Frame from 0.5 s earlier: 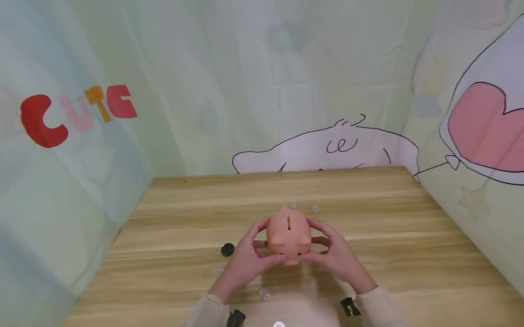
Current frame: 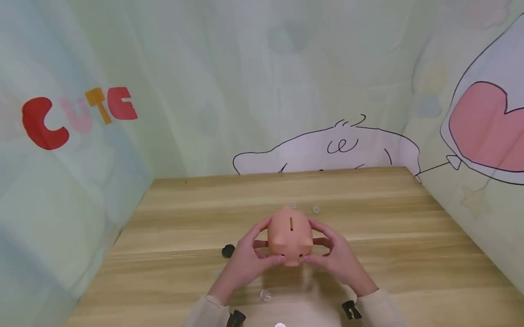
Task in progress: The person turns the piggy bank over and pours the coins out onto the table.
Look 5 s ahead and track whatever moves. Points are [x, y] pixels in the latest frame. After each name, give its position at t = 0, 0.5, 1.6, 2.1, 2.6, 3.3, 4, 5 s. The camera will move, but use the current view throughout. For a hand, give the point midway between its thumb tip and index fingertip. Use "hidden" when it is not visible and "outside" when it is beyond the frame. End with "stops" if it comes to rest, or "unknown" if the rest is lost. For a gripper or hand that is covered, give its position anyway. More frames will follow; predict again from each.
pink piggy bank: [290, 236] [290, 239] [290, 258] [291, 245] [286, 243] [288, 240] [292, 256] [289, 237]
left hand: [270, 233] [269, 234] [264, 251] [266, 240] [267, 241] [268, 235] [266, 251] [270, 237]
right hand: [293, 235] [292, 237] [296, 246] [293, 237] [290, 241] [292, 234] [298, 241] [293, 237]

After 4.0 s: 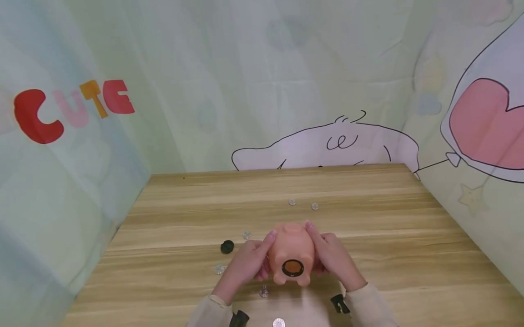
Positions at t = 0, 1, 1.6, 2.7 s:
pink piggy bank: [292, 253] [288, 234] [288, 238] [285, 247]
left hand: [265, 247] [269, 234] [268, 237] [265, 243]
right hand: [297, 238] [293, 234] [292, 237] [287, 244]

